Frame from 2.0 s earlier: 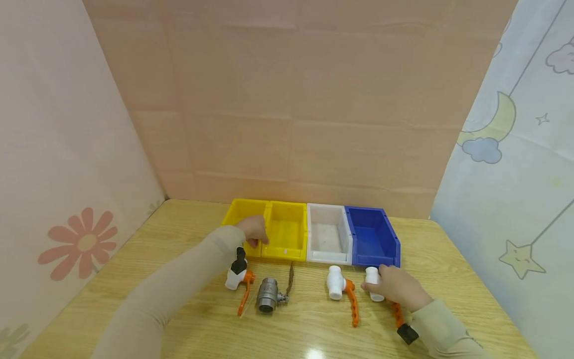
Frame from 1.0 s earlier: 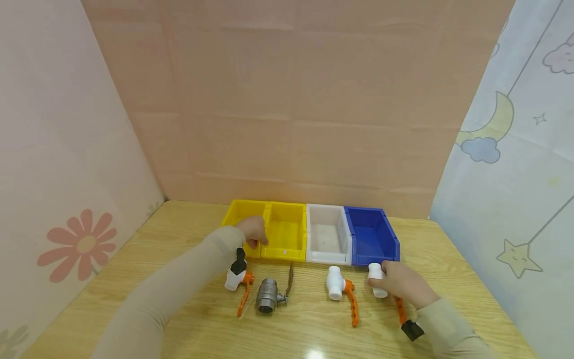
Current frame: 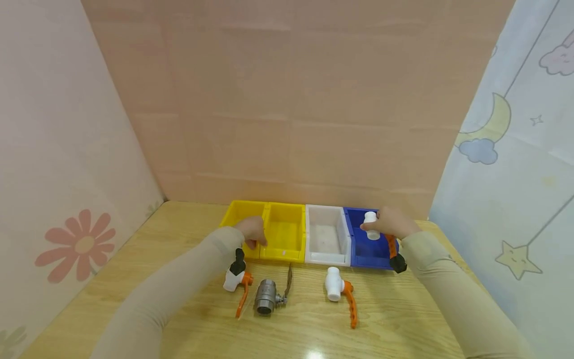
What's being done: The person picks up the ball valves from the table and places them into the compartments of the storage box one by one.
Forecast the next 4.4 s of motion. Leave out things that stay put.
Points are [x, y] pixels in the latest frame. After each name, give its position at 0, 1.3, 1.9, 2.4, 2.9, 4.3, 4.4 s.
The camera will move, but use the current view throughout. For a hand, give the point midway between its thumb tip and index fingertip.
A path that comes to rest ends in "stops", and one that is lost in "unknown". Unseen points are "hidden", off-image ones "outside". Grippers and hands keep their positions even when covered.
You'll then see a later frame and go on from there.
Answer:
white ball valve with orange handle: [373, 226] [363, 226] [360, 231] stops
right hand: [376, 230] [366, 229] [365, 234] [363, 236] [364, 239] [364, 223] [364, 220]

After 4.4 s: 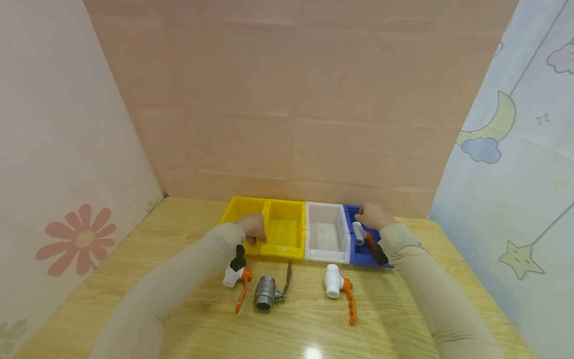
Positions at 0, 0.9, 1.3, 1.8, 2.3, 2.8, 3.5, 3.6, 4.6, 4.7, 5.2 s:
white ball valve with orange handle: [335, 282] [335, 282] [335, 282] [335, 282] [335, 282] [335, 282] [334, 283] [334, 283] [327, 248] [325, 241] [323, 213]
right hand: [364, 218] [340, 239] [340, 262] [342, 278] [339, 287] [337, 288] [336, 288] [336, 289] [330, 256] [328, 249] [323, 218]

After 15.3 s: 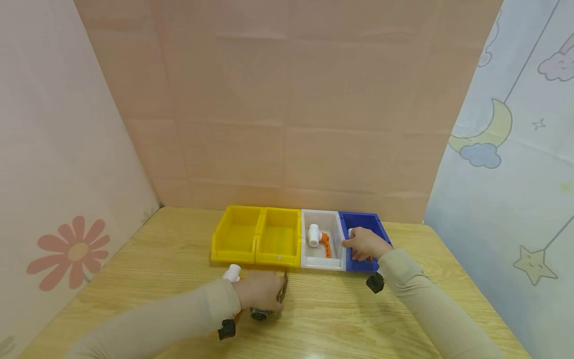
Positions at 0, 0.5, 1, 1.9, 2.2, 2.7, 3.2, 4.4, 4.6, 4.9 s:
steel ball valve with metal lever: [262, 303] [262, 303] [262, 304] [261, 302] [267, 270] [272, 225] [278, 227] [281, 242] stops
left hand: [282, 309] [280, 314] [277, 316] [276, 314] [282, 281] [286, 234] [290, 233] [287, 249] stops

